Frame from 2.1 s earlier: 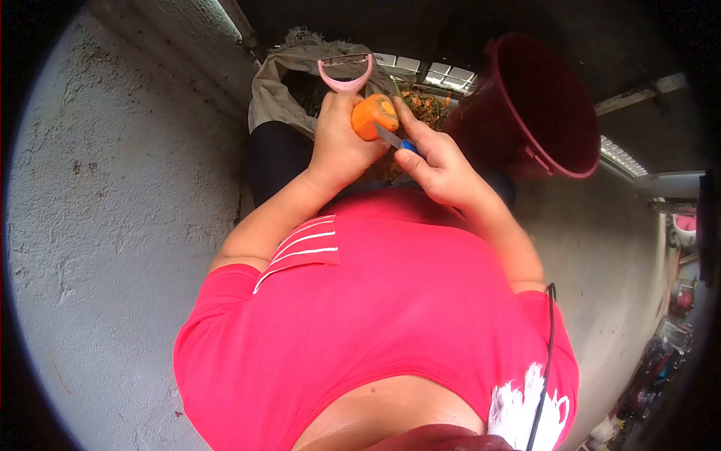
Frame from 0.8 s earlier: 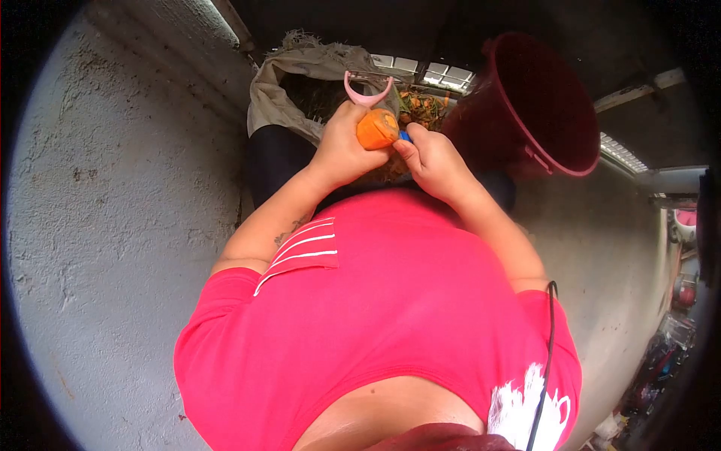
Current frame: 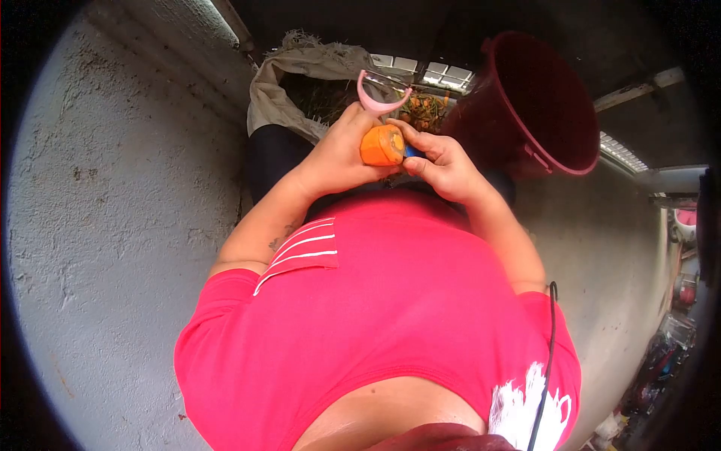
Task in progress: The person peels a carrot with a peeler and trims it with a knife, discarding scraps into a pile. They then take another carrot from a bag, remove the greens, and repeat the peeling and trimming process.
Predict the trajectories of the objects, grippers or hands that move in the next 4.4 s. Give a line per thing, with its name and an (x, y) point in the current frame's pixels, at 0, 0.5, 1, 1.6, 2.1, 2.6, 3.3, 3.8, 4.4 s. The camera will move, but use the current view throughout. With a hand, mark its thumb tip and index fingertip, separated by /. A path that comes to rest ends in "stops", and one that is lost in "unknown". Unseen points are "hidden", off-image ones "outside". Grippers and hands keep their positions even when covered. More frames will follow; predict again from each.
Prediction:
short peeled carrot: (382, 145) (383, 138) (376, 124) (375, 125) (372, 126) (502, 94) hidden hidden hidden
pink Y-shaped peeler: (379, 107) (383, 103) (380, 103) (380, 103) (380, 107) (384, 121) (453, 100) (475, 99) (414, 125)
blue-handled knife: (409, 150) (420, 153) (404, 145) (399, 147) (413, 142) (538, 107) (478, 122) (499, 123) (435, 138)
left hand: (393, 168)/(392, 117) (396, 166)/(398, 110) (392, 149)/(392, 122) (385, 152)/(390, 121) (384, 152)/(387, 127) (405, 159)/(395, 131) (369, 89)/(372, 85) (356, 119)/(340, 116) (381, 120)/(406, 122)
right hand: (404, 162)/(392, 120) (426, 145)/(401, 135) (398, 155)/(403, 110) (393, 158)/(398, 113) (410, 140)/(400, 121) (507, 97)/(542, 92) (462, 118)/(457, 115) (483, 117)/(479, 113) (424, 136)/(419, 125)

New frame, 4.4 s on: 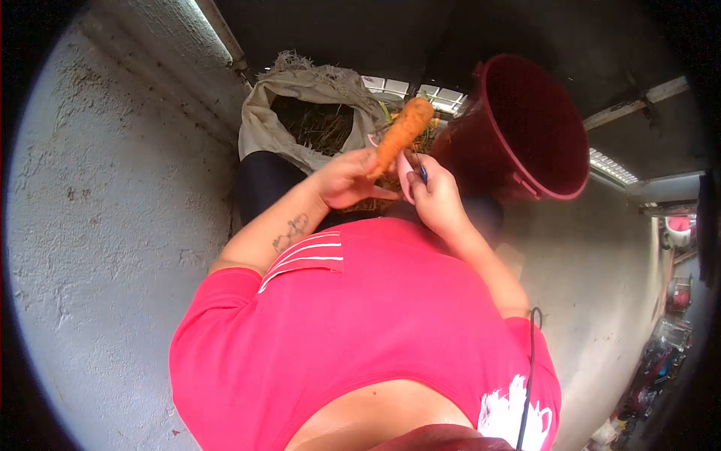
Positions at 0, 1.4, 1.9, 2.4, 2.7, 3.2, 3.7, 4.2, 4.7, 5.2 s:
long tapered carrot: (401, 134) (403, 158) (402, 159) (388, 143) (386, 142) (397, 151) (382, 141) (383, 145) (393, 149) (384, 138)
pink Y-shaped peeler: (402, 161) (362, 144) (363, 153) (388, 126) (362, 125) (377, 127) (371, 122) (397, 125) (411, 133) (438, 149)
blue-handled knife: (422, 174) (454, 174) (455, 179) (418, 189) (423, 190) (430, 190) (449, 176) (439, 161) (422, 165) (471, 158)
left hand: (369, 157)/(395, 157) (358, 178)/(363, 163) (376, 190)/(375, 172) (391, 136)/(407, 149) (380, 164)/(366, 138) (377, 170)/(375, 143) (395, 154)/(395, 137) (387, 141)/(402, 124) (391, 136)/(411, 132) (373, 124)/(396, 138)
right hand: (412, 172)/(408, 160) (453, 173)/(440, 147) (448, 153)/(437, 142) (392, 189)/(405, 154) (436, 166)/(430, 138) (424, 162)/(410, 150) (441, 150)/(423, 158) (426, 149)/(420, 145) (407, 160)/(398, 150) (446, 156)/(440, 156)

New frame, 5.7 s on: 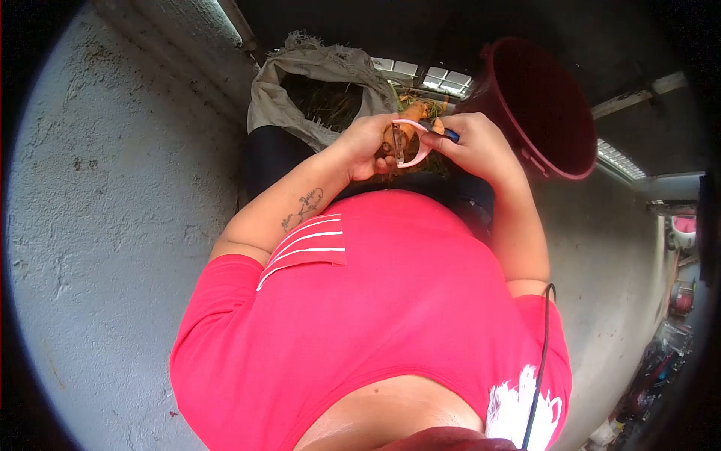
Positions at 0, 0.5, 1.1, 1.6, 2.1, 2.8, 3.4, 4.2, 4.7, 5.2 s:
long tapered carrot: (406, 124) (408, 132) (392, 146) (399, 126) (384, 131) (396, 136) (386, 130) (388, 135) (395, 136) (384, 135)
pink Y-shaped peeler: (424, 143) (418, 151) (445, 122) (412, 146) (450, 119) (414, 147) (428, 133) (464, 101) (415, 154) (473, 114)
blue-handled knife: (449, 134) (441, 142) (468, 119) (436, 136) (469, 116) (439, 137) (454, 124) (484, 101) (438, 142) (493, 113)
left hand: (396, 116)/(419, 127) (395, 124)/(409, 142) (380, 128)/(399, 139) (384, 120)/(400, 133) (364, 115)/(381, 134) (375, 122)/(395, 143) (371, 117)/(390, 137) (371, 116)/(396, 144) (376, 123)/(394, 149) (361, 115)/(385, 143)
right hand: (425, 139)/(442, 139) (419, 150)/(433, 143) (450, 126)/(457, 124) (414, 144)/(435, 142) (457, 121)/(468, 118) (416, 147)/(433, 138) (430, 132)/(443, 128) (466, 102)/(478, 104) (418, 151)/(432, 141) (477, 115)/(492, 116)

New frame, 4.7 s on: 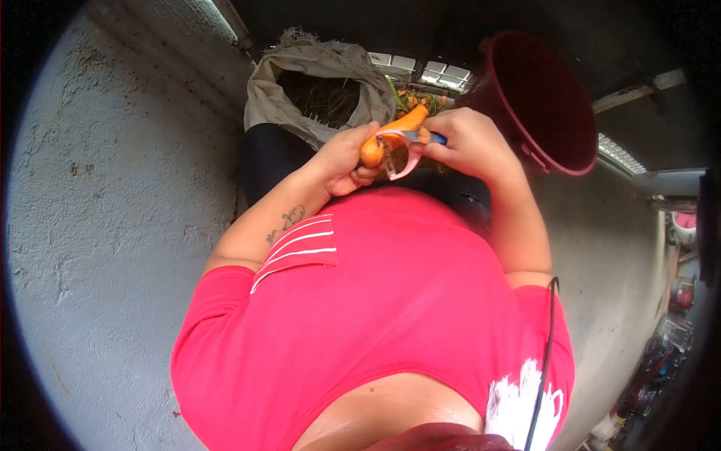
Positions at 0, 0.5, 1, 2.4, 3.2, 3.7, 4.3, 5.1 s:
long tapered carrot: (393, 133) (382, 132) (395, 128) (380, 135) (376, 135) (368, 124) (377, 140) (370, 133)
pink Y-shaped peeler: (413, 151) (473, 110) (403, 151) (442, 113) (419, 131) (448, 104) (392, 147) (470, 110)
blue-handled knife: (437, 139) (494, 108) (427, 137) (464, 107) (442, 120) (471, 101) (412, 129) (488, 106)
left hand: (373, 120)/(392, 147) (358, 113)/(383, 141) (380, 116)/(399, 136) (364, 122)/(384, 146) (365, 113)/(382, 143) (350, 108)/(379, 133) (360, 126)/(378, 152) (349, 116)/(375, 141)
right hand: (417, 148)/(432, 137) (477, 111)/(493, 111) (409, 147)/(428, 139) (444, 115)/(459, 111) (423, 130)/(433, 119) (451, 104)/(464, 106) (395, 143)/(416, 129) (471, 111)/(487, 110)

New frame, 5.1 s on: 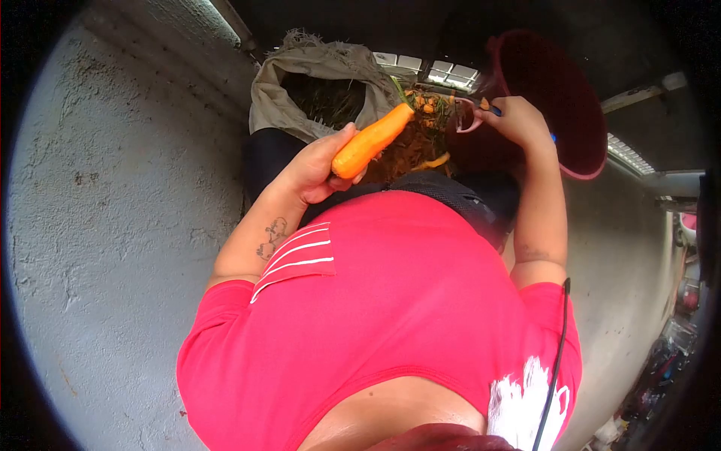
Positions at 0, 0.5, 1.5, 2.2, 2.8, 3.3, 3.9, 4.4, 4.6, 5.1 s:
long tapered carrot: (372, 141) (383, 132) (377, 155) (381, 132) (364, 134) (379, 136) (377, 160) (367, 151) (364, 137) (380, 134)
pink Y-shaped peeler: (477, 114) (391, 163) (457, 119) (391, 163) (458, 95) (390, 164) (425, 141) (471, 106) (455, 112) (389, 164)
blue-handled knife: (495, 109) (411, 146) (478, 110) (417, 149) (482, 91) (413, 146) (449, 120) (493, 101) (483, 109) (413, 144)
left hand: (350, 124)/(377, 150) (359, 123)/(383, 137) (354, 136)/(380, 171) (360, 123)/(386, 140) (343, 122)/(377, 142) (360, 125)/(385, 143) (364, 143)/(378, 157) (345, 134)/(366, 150) (343, 125)/(371, 141) (362, 123)/(390, 135)
right hand: (477, 115)/(494, 113) (396, 157)/(418, 144) (464, 120)/(475, 110) (401, 160)/(418, 145) (459, 97)/(471, 94) (399, 155)/(413, 142) (433, 139)/(450, 123) (475, 105)/(490, 104) (460, 115)/(469, 111) (398, 159)/(410, 144)

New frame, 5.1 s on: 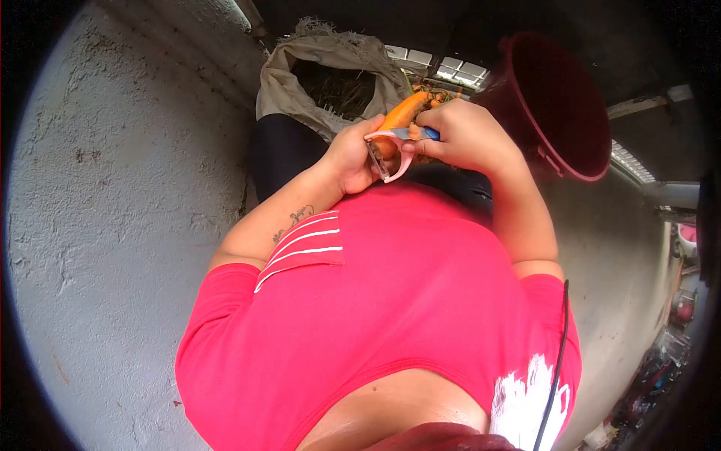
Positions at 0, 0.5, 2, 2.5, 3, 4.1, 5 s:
long tapered carrot: (397, 122) (382, 128) (396, 129) (385, 124) (393, 136) (375, 129) (381, 140)
pink Y-shaped peeler: (404, 151) (473, 97) (413, 151) (454, 98) (421, 139) (463, 95) (429, 118)
blue-handled knife: (429, 133) (493, 92) (435, 132) (481, 93) (448, 123) (482, 85) (452, 102)
left hand: (379, 109)/(406, 123) (364, 114)/(392, 133) (378, 121)/(399, 139) (370, 110)/(395, 134) (379, 118)/(400, 146) (364, 109)/(398, 131) (369, 127)/(390, 132)
right hand: (415, 146)/(426, 133) (473, 96)/(490, 95) (422, 147)/(436, 130) (462, 102)/(475, 98) (431, 133)/(441, 120) (469, 89)/(485, 87) (436, 115)/(448, 102)

